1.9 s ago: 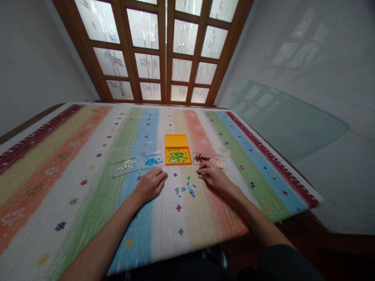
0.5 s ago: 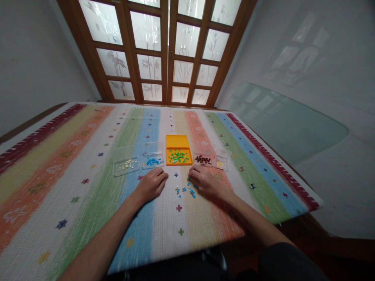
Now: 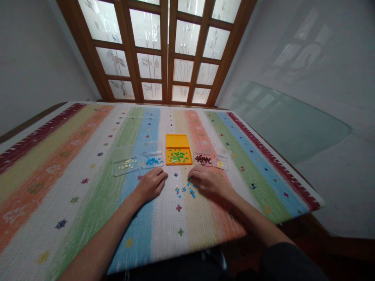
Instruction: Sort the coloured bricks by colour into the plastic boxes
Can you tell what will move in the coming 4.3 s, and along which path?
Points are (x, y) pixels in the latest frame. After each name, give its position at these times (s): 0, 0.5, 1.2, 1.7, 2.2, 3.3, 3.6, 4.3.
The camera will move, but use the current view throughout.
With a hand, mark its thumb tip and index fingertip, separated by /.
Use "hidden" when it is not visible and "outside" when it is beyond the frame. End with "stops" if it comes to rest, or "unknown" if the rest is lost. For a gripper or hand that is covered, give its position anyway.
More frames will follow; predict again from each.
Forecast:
small green bricks: (189, 179) (188, 175) (184, 166) (185, 154) (185, 154) hidden hidden hidden
right hand: (192, 179)/(190, 182) (190, 175)/(188, 177) (187, 168)/(184, 170) (188, 156)/(184, 156) (190, 157)/(184, 158) (191, 169)/(189, 171) (184, 159)/(183, 162) (181, 178)/(177, 180)

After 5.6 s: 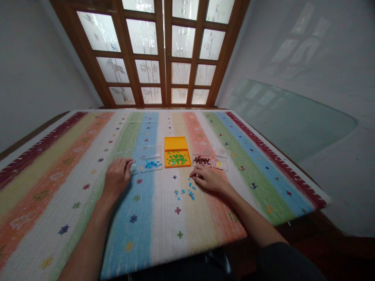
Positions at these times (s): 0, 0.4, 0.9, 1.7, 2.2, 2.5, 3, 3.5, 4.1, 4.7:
left hand: (132, 163)/(133, 165) (123, 165)/(126, 166) (171, 186)/(175, 181) (183, 189)/(185, 188) (181, 185)/(183, 177) (187, 186)/(187, 186) (180, 184)/(184, 188) (180, 181)/(187, 180) (181, 179)/(184, 185) (181, 180)/(185, 184)
right hand: (196, 178)/(190, 179) (195, 178)/(190, 179) (192, 189)/(186, 179) (186, 185)/(182, 184) (192, 178)/(187, 179) (194, 175)/(189, 177) stops

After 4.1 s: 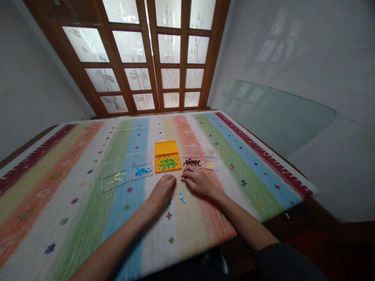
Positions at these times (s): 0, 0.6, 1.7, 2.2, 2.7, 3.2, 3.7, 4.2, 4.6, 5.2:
left hand: (172, 183)/(175, 189) (173, 184)/(177, 188) (160, 177)/(164, 179) (144, 165)/(146, 165) (140, 165)/(145, 164) (142, 166)/(144, 163) (138, 164)/(142, 162) (160, 191)/(163, 192) (164, 203)/(169, 197) (170, 199)/(168, 200)
right hand: (185, 178)/(181, 181) (185, 179)/(181, 181) (186, 180)/(181, 183) (186, 180)/(181, 184) (186, 181)/(182, 184) (186, 181)/(182, 184) (186, 181)/(181, 185) (184, 196)/(181, 196) (182, 201)/(183, 200) (183, 202)/(180, 203)

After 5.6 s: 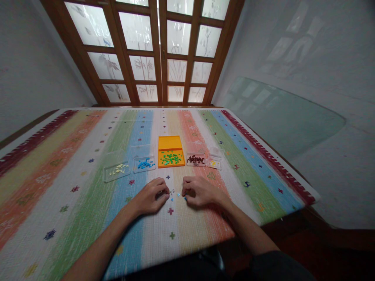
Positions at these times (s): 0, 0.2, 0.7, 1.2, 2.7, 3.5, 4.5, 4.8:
small dark brown bricks: hidden hidden (176, 189) (173, 191) hidden hidden (197, 157) (196, 158)
left hand: (167, 195)/(168, 198) (164, 196)/(166, 197) (159, 189)/(163, 191) stops
right hand: (190, 198)/(183, 197) (188, 196)/(182, 197) (178, 186)/(177, 188) (171, 197)/(173, 190) (188, 180)/(185, 182) (194, 176)/(191, 177) (198, 158)/(196, 159) (198, 158)/(195, 159)

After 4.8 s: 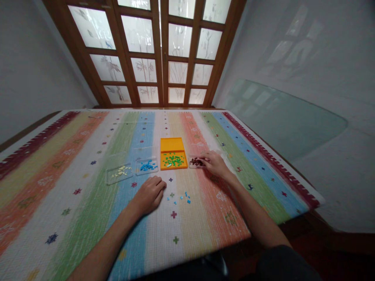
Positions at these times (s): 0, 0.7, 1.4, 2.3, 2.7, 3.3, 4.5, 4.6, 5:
bunch of small blue bricks: (187, 197) (187, 197) (180, 197) (183, 199) hidden hidden (145, 164) (149, 166) (149, 166)
left hand: (161, 190)/(165, 191) (164, 192)/(168, 193) (171, 198)/(176, 198) (184, 197)/(187, 199) (184, 201)/(187, 207) (173, 190)/(176, 193) (141, 163)/(148, 160) (140, 162)/(147, 158) (166, 198)/(169, 190)
right hand: (201, 160)/(197, 161) (193, 190)/(190, 183) (182, 195)/(178, 194) (192, 181)/(187, 180) (191, 181)/(187, 181) (189, 182)/(186, 183) (188, 184)/(185, 186) (188, 184)/(185, 185) (189, 182)/(186, 183)

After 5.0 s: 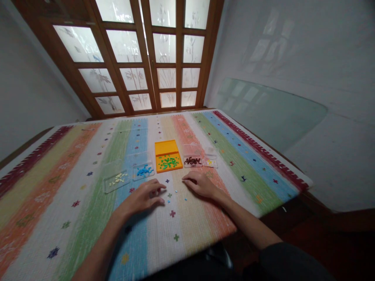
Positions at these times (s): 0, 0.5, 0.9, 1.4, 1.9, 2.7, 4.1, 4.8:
small pale bricks: (176, 191) (178, 193) (180, 193) (182, 194) (180, 194) (168, 184) (125, 163) hidden
left hand: (164, 199)/(166, 191) (177, 196)/(180, 195) (186, 200)/(187, 200) (181, 195)/(185, 196) (179, 196)/(182, 196) (164, 187)/(169, 191) (127, 161)/(126, 167) (109, 183)/(87, 166)

